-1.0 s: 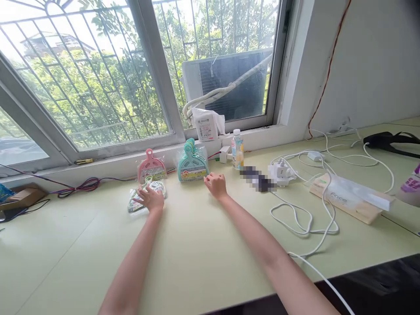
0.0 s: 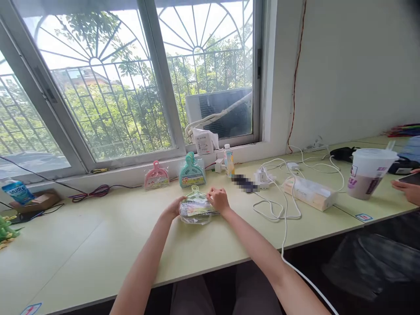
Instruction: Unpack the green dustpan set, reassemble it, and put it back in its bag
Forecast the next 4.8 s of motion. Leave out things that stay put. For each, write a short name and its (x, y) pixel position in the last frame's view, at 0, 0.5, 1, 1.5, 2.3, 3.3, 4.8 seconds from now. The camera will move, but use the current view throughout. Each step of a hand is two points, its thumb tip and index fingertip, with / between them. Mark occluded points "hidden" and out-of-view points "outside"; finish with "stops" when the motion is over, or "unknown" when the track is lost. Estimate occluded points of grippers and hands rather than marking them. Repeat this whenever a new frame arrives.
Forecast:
light green dustpan: (196, 207) (188, 189) (203, 188) (212, 184) (186, 195) (191, 197) hidden
small green brush with grey bristles: (196, 206) (189, 189) (205, 189) (213, 185) (187, 194) (192, 196) (200, 203)
colourful paper label card: (197, 210) (196, 192) (210, 191) (219, 185) (195, 193) (197, 197) (254, 186)
clear plastic bag: (196, 208) (185, 189) (197, 186) (150, 193) (149, 204) stops
right hand: (208, 193)/(209, 198) (200, 195)/(200, 201) (210, 189)/(214, 187) (218, 185)/(221, 185) (214, 185)/(213, 197) (214, 189)/(211, 199) (212, 188)/(213, 195)

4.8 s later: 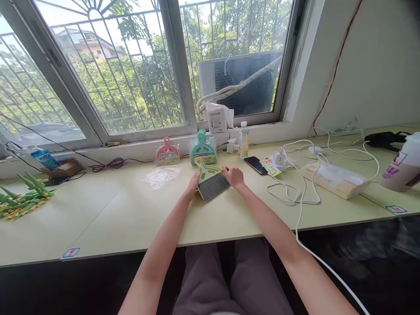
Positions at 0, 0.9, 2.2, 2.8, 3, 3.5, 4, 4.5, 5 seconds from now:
light green dustpan: hidden (200, 177) (197, 183) (197, 183) (197, 183) (197, 183) (213, 186) (224, 189) (223, 188)
small green brush with grey bristles: (211, 180) (239, 167) (240, 183) (241, 184) (241, 183) (240, 184) (236, 182) (224, 189) (223, 189)
right hand: (224, 167)/(224, 174) (238, 155)/(232, 166) (229, 169)/(227, 168) (231, 172)/(228, 170) (230, 172)/(228, 171) (233, 173)/(233, 172) (230, 172)/(231, 171) (215, 181)/(218, 181) (212, 181)/(215, 181)

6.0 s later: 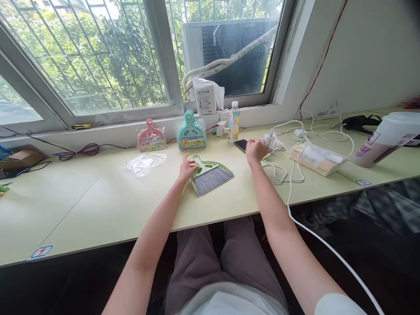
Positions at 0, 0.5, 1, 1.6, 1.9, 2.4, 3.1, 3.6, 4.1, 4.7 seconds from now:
light green dustpan: (210, 176) (195, 173) (183, 162) (199, 165) (198, 162) (198, 154) (203, 156) (202, 161) (201, 167) (197, 170)
small green brush with grey bristles: (210, 177) (195, 174) (183, 163) (199, 164) (198, 162) (198, 154) (203, 156) (202, 161) (200, 166) (197, 170)
colourful paper label card: (260, 150) (260, 150) (265, 147) (201, 169) (202, 170) (203, 160) (207, 159) (206, 165) (205, 168) (203, 170)
clear plastic bag: (146, 163) (146, 163) (146, 163) (146, 163) (146, 163) (146, 163) (146, 163) (164, 165) (164, 163) (167, 155)
left hand: (200, 167)/(190, 154) (186, 167)/(181, 169) (175, 161)/(174, 157) (193, 160)/(193, 159) (197, 167)/(195, 159) (196, 160)/(190, 149) (172, 155)/(169, 151) (179, 165)/(174, 164) (171, 168)/(174, 168) (169, 159)/(171, 159)
right hand: (253, 143)/(251, 142) (272, 151)/(273, 150) (270, 148)/(269, 149) (209, 161)/(207, 162) (211, 163)/(209, 162) (203, 162)/(203, 161) (208, 162)/(211, 158) (207, 165)/(210, 161) (208, 167)/(209, 164) (205, 171)/(205, 166)

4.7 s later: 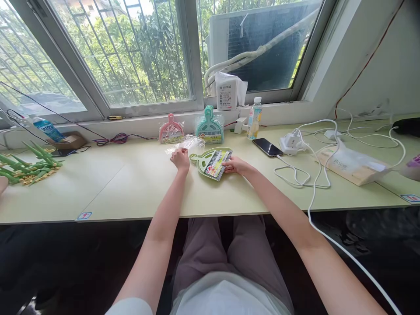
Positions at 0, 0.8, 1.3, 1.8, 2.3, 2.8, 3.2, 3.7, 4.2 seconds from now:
light green dustpan: (213, 164) (213, 163) (221, 154) (223, 150) (230, 152) (229, 152) (228, 153) (228, 152) (215, 157)
small green brush with grey bristles: (213, 163) (213, 162) (221, 153) (223, 149) (230, 151) (229, 151) (228, 152) (228, 151) (215, 156)
colourful paper label card: (219, 164) (218, 163) (224, 156) (226, 152) (231, 154) (231, 155) (230, 156) (230, 154) (219, 159)
clear plastic bag: (186, 146) (184, 150) (176, 156) (172, 157) (172, 158) (165, 161) (169, 162) (175, 159) (174, 161)
left hand: (186, 150)/(189, 150) (185, 151)/(187, 152) (193, 159)/(198, 159) (189, 162)/(191, 151) (189, 161)/(190, 158) (181, 160)/(183, 157) (190, 159)/(187, 160) (196, 158)/(195, 158) (184, 162)/(185, 160)
right hand: (220, 165)/(220, 160) (221, 163)/(221, 159) (227, 156)/(229, 153) (229, 155)/(232, 152) (234, 155)/(238, 153) (232, 156)/(237, 154) (232, 157)/(235, 154) (232, 156)/(235, 152) (223, 160)/(223, 157)

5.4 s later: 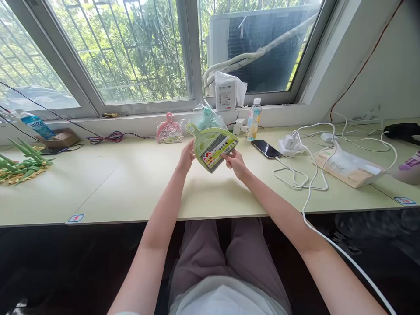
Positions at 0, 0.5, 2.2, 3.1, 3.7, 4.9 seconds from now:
light green dustpan: (213, 146) (214, 146) (225, 138) (219, 144) (220, 144) (215, 145)
small green brush with grey bristles: (214, 146) (215, 146) (225, 139) (220, 144) (222, 144) (217, 144)
colourful paper label card: (218, 151) (218, 151) (229, 145) (224, 149) stops
clear plastic bag: (200, 128) (208, 129) (217, 131) (215, 135) (214, 135) (211, 139)
left hand: (193, 139)/(198, 140) (203, 144)/(207, 145) unknown
right hand: (220, 155)/(224, 152) (221, 154)/(222, 154) (228, 149)/(230, 149) (222, 152)/(227, 152) (222, 152)/(225, 152) (220, 155)/(222, 152)

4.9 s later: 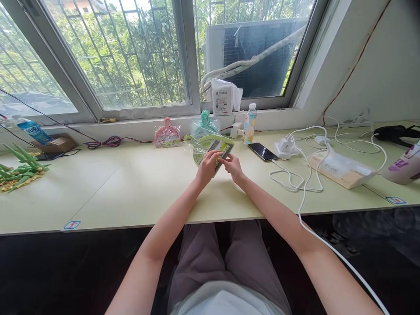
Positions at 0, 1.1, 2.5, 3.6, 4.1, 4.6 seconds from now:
light green dustpan: (212, 149) (217, 145) (221, 142) stops
small green brush with grey bristles: (214, 148) (217, 145) (222, 142) stops
clear plastic bag: (208, 143) (217, 145) (221, 144) stops
left hand: (215, 157)/(222, 153) (214, 156)/(216, 152) (203, 146)/(210, 144) (208, 148)/(211, 148) (203, 146)/(207, 154) (208, 148)/(213, 149)
right hand: (217, 158)/(220, 156) (222, 155)/(225, 154) (222, 154)/(231, 159) (223, 152)/(229, 156) (223, 152)/(232, 156) (226, 151)/(238, 157)

